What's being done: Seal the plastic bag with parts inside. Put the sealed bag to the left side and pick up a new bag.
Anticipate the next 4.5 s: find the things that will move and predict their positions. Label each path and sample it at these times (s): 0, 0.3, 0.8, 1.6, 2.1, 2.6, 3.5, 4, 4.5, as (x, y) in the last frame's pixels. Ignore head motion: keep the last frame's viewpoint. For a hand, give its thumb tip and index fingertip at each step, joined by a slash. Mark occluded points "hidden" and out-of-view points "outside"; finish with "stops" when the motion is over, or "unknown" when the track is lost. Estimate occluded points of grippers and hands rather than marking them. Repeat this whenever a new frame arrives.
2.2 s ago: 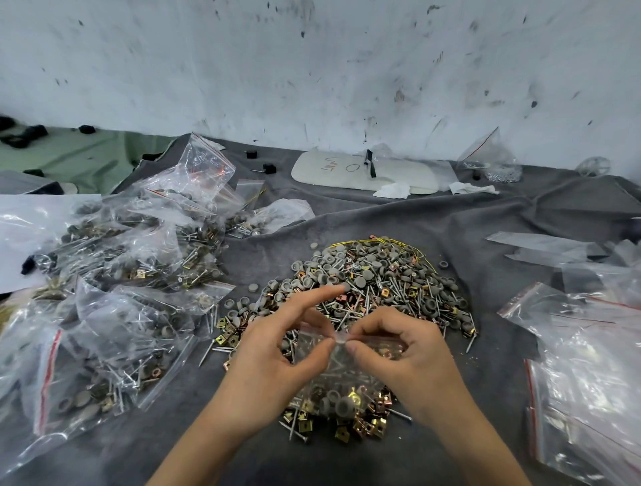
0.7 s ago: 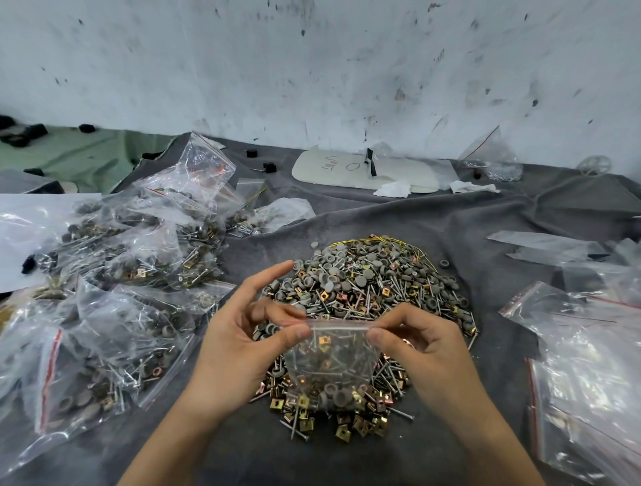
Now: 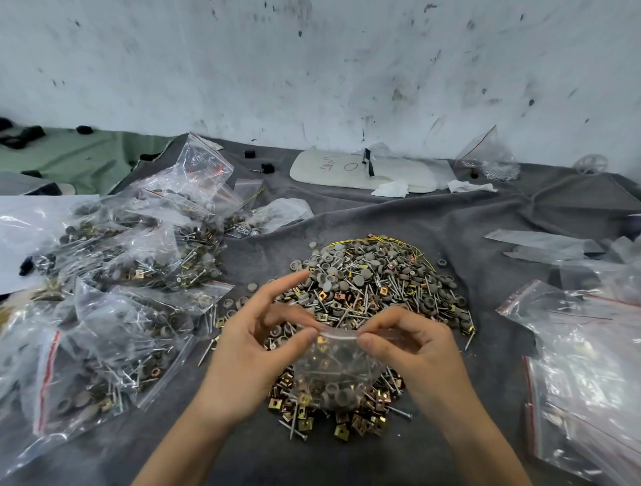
small clear zip bag of hardware: (337, 370) (342, 377) (342, 379) (282, 261) (253, 235) stops
clear zip bag with red seal: hidden hidden hidden hidden (570, 338) (589, 342) (386, 383) (389, 396) (374, 395)
left hand: (328, 332)/(311, 268) (344, 343)/(340, 279) (339, 345)/(330, 279) (267, 285)/(276, 276) (299, 309)/(271, 262) (325, 357)/(326, 312) (353, 346)/(353, 297) (376, 388)/(372, 339) (339, 367)/(338, 379)
right hand: (354, 347)/(357, 339) (341, 352)/(344, 347) (343, 356)/(356, 360) (431, 307)/(396, 302) (492, 311)/(489, 306) (531, 321)/(534, 311) (406, 332)/(404, 351) (407, 350)/(408, 368) (406, 326)/(405, 323)

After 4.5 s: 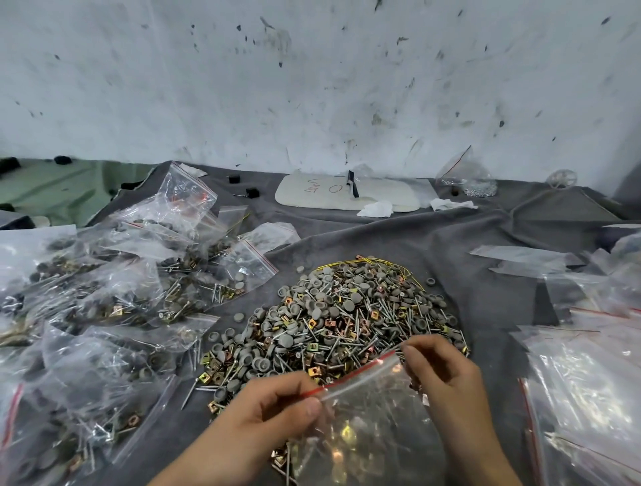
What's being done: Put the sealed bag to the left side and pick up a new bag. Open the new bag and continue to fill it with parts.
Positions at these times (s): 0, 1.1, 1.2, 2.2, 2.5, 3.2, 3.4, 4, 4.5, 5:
clear zip bag with red seal: (371, 436) (330, 367) (336, 345) (372, 331) (367, 317) (350, 312) (354, 323) (364, 342) (352, 330) (354, 330)
long silver screw: hidden hidden hidden (411, 244) (385, 259) hidden hidden hidden hidden hidden
left hand: (332, 409)/(331, 419) (303, 297)/(314, 313) (310, 286)/(322, 301) (365, 270)/(372, 275) (361, 274)/(364, 282) (337, 263)/(342, 271) (342, 272)/(346, 280) (359, 303)/(361, 309) (338, 286)/(343, 295) (341, 286)/(346, 296)
right hand: (399, 352)/(398, 350) (380, 292)/(377, 284) (391, 270)/(395, 263) (422, 223)/(424, 215) (380, 245)/(385, 236) (401, 333)/(398, 317) (400, 332)/(401, 309) (429, 235)/(428, 233) (420, 320)/(417, 319) (402, 345)/(399, 337)

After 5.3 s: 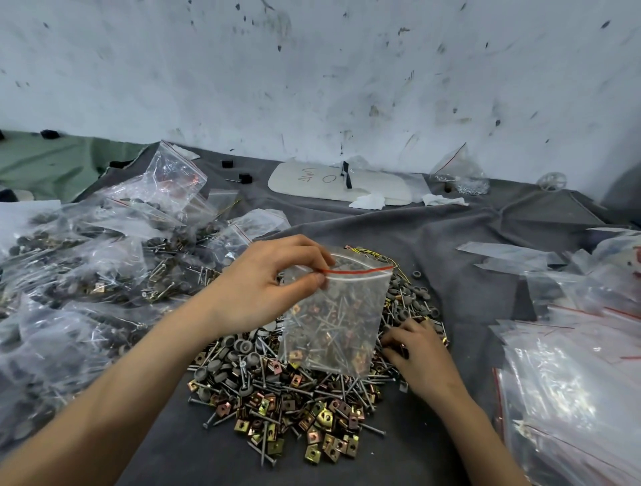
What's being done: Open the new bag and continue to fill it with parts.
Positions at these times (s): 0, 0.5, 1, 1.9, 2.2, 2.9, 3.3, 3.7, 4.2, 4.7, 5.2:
clear zip bag with red seal: (334, 315) (333, 315) (335, 319) (326, 307) (336, 316) (339, 320) (343, 325) (358, 335) (337, 322) (334, 326) (347, 336)
left hand: (327, 274)/(332, 284) (323, 275)/(328, 286) (328, 284)/(331, 295) (314, 267)/(316, 277) (327, 279)/(329, 289) (330, 294)/(333, 298) (336, 299)/(336, 303) (355, 313)/(351, 317) (330, 299)/(333, 306) (323, 304)/(327, 311) (338, 323)/(339, 329)
right hand: (380, 344)/(377, 336) (379, 352)/(373, 341) (401, 277)/(407, 264) (384, 361)/(381, 357) (406, 314)/(407, 306) (388, 349)/(385, 344) (409, 320)/(409, 321) (417, 272)/(418, 248) (396, 372)/(396, 370) (403, 364)/(405, 366) (387, 277)/(387, 272)

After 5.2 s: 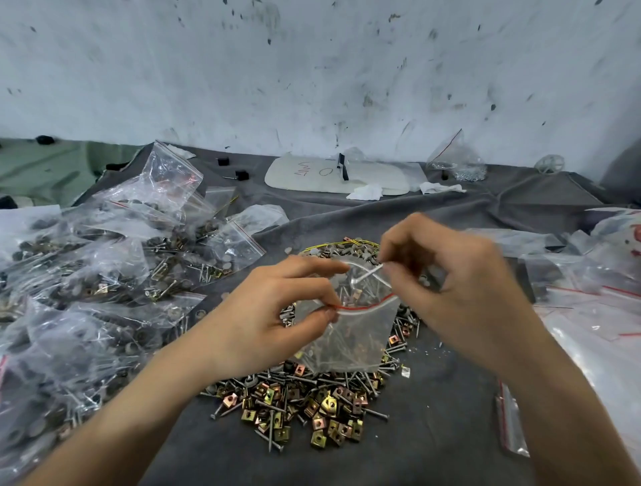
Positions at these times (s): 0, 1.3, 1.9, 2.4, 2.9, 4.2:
clear zip bag with red seal: (345, 323) (329, 310) (357, 324) (352, 321) (340, 315) (349, 328)
left hand: (335, 310)/(337, 316) (310, 295)/(313, 305) (348, 327)/(347, 332) (338, 322)/(339, 330) (325, 308)/(328, 317) (338, 331)/(337, 338)
right hand: (381, 264)/(380, 258) (409, 329)/(405, 329) (414, 271)/(417, 256) (446, 276)/(451, 266) (405, 332)/(402, 320) (387, 276)/(398, 264)

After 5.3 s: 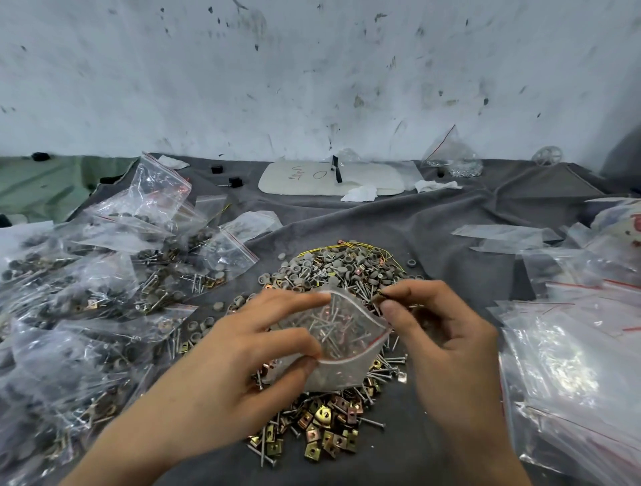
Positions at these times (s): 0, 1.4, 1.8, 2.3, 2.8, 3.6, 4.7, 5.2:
clear zip bag with red seal: (329, 348) (315, 343) (329, 329) (333, 318) (332, 318) (335, 313) (318, 331) (321, 335)
interlocked brass clip nuts: hidden hidden (363, 319) (340, 325) hidden hidden hidden hidden
left hand: (317, 360)/(322, 364) (301, 340)/(304, 348) (362, 349)/(365, 301) (341, 329)/(331, 334) (334, 329)/(332, 336) (323, 307)/(335, 287) (299, 266)/(323, 294) (310, 276)/(327, 285)
right hand: (378, 304)/(382, 289) (379, 328)/(373, 321) (376, 323)/(366, 310) (324, 346)/(336, 321) (329, 350)/(331, 325) (332, 333)/(328, 321) (336, 337)/(344, 335) (371, 314)/(358, 274)

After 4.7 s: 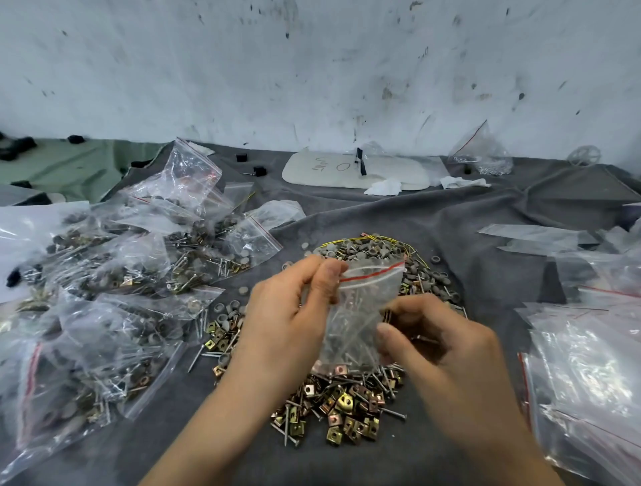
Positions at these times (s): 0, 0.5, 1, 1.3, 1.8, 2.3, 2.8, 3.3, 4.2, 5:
clear zip bag with red seal: (355, 315) (357, 319) (347, 324) (352, 327) (353, 324) (359, 319) (363, 320) (362, 336) (356, 339) (340, 331)
interlocked brass clip nuts: hidden hidden hidden hidden (383, 308) (390, 300) (391, 307) (394, 313) (379, 295) hidden
left hand: (340, 250)/(359, 279) (350, 261)/(363, 271) (366, 290)/(361, 268) (384, 317)/(380, 275) (390, 307)/(376, 292) (392, 311)/(386, 300) (388, 315)/(387, 313) (387, 316)/(389, 313) (369, 290)/(379, 280) (362, 303)/(342, 296)
right hand: (370, 323)/(378, 321) (404, 303)/(396, 262) (387, 301)/(390, 298) (393, 288)/(400, 268) (380, 309)/(377, 291) (402, 313)/(395, 277) (401, 323)/(401, 288) (409, 321)/(403, 305) (384, 266)/(373, 261) (375, 297)/(373, 272)

